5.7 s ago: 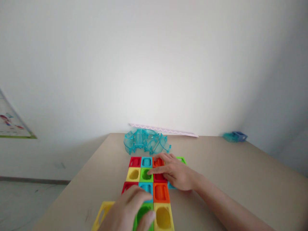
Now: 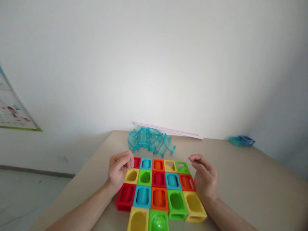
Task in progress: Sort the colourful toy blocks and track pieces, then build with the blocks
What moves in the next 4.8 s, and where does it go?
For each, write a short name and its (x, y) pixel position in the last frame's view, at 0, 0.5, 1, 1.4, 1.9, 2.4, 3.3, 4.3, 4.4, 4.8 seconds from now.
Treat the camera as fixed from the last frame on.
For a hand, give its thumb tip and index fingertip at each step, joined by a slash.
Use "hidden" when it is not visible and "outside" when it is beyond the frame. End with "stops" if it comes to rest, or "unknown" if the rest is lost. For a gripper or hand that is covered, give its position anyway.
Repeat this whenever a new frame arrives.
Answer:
red cube block: (137, 162) (137, 162) (137, 162) (137, 162) (137, 162) (137, 162) (120, 160) (108, 153) (110, 155) (108, 156)
red cube block: (126, 196) (126, 196) (126, 196) (126, 196) (126, 196) (126, 196) (126, 196) (110, 198) (112, 198) (108, 199)
left hand: (129, 156)/(127, 171) (133, 149)/(133, 157) (137, 153)/(139, 159) (136, 152)/(133, 161) (136, 153)/(129, 160) (136, 155)/(128, 162) (133, 150)/(134, 159) (119, 138)/(122, 145) (121, 139)/(125, 147) (124, 140)/(127, 148)
right hand: (193, 164)/(191, 160) (172, 166)/(168, 160) (170, 167)/(166, 162) (170, 167)/(166, 162) (170, 166)/(166, 162) (167, 164)/(161, 160) (138, 162)/(140, 162) (104, 216)/(109, 202) (106, 211)/(110, 198) (107, 201)/(114, 200)

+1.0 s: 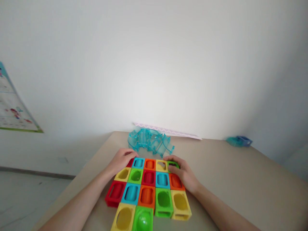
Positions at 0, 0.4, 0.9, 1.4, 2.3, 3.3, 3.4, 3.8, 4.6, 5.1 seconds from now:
red cube block: (130, 163) (130, 163) (130, 163) (130, 163) (129, 161) (120, 155) (123, 157) stops
red cube block: (115, 193) (115, 193) (115, 193) (115, 193) (115, 193) (111, 196) (113, 197) (110, 198) (113, 188) (114, 189)
left hand: (137, 153)/(138, 159) (135, 152)/(133, 161) (136, 153)/(129, 160) (135, 155)/(127, 162) (132, 150)/(134, 159) (119, 138)/(122, 146) (121, 139)/(124, 147) (124, 140)/(127, 149) stops
right hand: (168, 167)/(165, 161) (169, 167)/(165, 162) (168, 166)/(165, 162) (166, 164)/(160, 160) (137, 162)/(139, 162) (105, 213)/(110, 200) (106, 208)/(111, 196) (108, 199)/(114, 199) (121, 178)/(120, 183) (124, 181)/(119, 180)

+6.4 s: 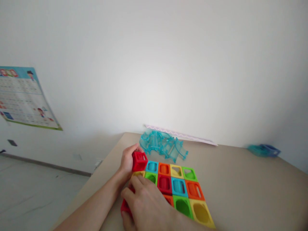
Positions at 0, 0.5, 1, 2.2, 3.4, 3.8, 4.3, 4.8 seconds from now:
red cube block: (140, 160) (139, 161) hidden (143, 152) (147, 158) (152, 159) (152, 161) (152, 162)
red cube block: (126, 202) (122, 202) (145, 161) (159, 154) (160, 161) (164, 161) stops
right hand: (124, 214)/(125, 202) (127, 209)/(126, 198) (149, 170)/(151, 157) (156, 153)/(156, 145) (167, 167)/(167, 157) (174, 189)/(172, 190) (164, 185)/(164, 185) (166, 187)/(166, 188)

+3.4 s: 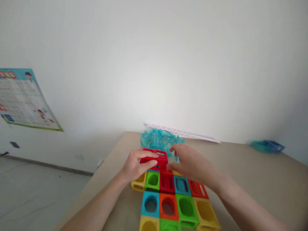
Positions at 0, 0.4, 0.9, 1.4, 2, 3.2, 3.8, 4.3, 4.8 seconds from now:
red cube block: (167, 182) (166, 183) (163, 186) (162, 187) (170, 180) (172, 158) (171, 159) stops
left hand: (156, 161)/(157, 157) (159, 166)/(164, 156) (160, 173)/(167, 158) (159, 172)/(166, 158) (161, 174)/(165, 157) (154, 163)/(155, 155) (154, 165)/(154, 157) (154, 166)/(155, 158) (155, 165)/(156, 155)
right hand: (168, 165)/(168, 156) (176, 187)/(174, 188) (166, 184)/(166, 184) (168, 185)/(168, 187) (171, 167)/(170, 170) (170, 164)/(165, 147) (167, 165)/(164, 149) (167, 165)/(163, 152) (164, 166)/(163, 154)

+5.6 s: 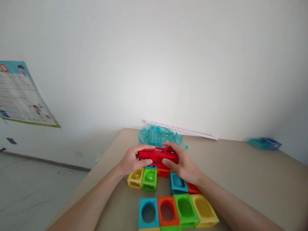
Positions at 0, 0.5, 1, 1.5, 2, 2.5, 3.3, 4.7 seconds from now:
red cube block: (145, 155) (145, 155) (144, 155) (145, 156) (152, 145) (205, 148) (205, 157) (236, 172)
red cube block: (158, 155) (158, 155) (157, 156) (157, 156) (164, 148) (219, 147) (219, 161) (255, 177)
red cube block: (172, 156) (171, 156) (170, 157) (170, 157) (178, 150) (233, 148) (234, 165) (276, 182)
yellow cube block: (205, 210) (205, 210) (205, 210) (205, 210) (205, 210) (205, 210) (205, 210) (205, 217)
left hand: (152, 161)/(154, 148) (152, 162)/(154, 151) (152, 163)/(153, 154) (151, 164)/(152, 154) (145, 150)/(146, 136) (144, 151)/(149, 143) (145, 152)/(150, 145) (151, 156)/(155, 154)
right hand: (164, 160)/(162, 146) (163, 162)/(162, 145) (163, 163)/(162, 148) (162, 164)/(162, 149) (168, 151)/(171, 139) (222, 145)/(218, 137) (232, 164)/(216, 154) outside/(187, 210)

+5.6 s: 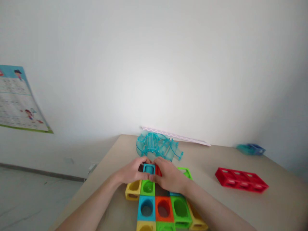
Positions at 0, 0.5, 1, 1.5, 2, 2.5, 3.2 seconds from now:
blue cube block: (175, 193) (175, 193) (172, 191) (170, 188) (168, 165) (157, 158) (155, 162)
blue cube block: (149, 169) (149, 171) (148, 174) (146, 173) (146, 172) (146, 171) (141, 156)
left hand: (152, 178)/(149, 169) (150, 176)/(150, 170) (152, 177)/(159, 171) (152, 178)/(159, 172) (153, 177)/(154, 164) (153, 176)/(152, 170) (142, 156)/(140, 154)
right hand: (150, 176)/(152, 169) (165, 177)/(175, 176) (171, 182)/(173, 187) (180, 184)/(181, 193) (173, 160)/(176, 173) (162, 154)/(157, 163) (161, 158)/(160, 169)

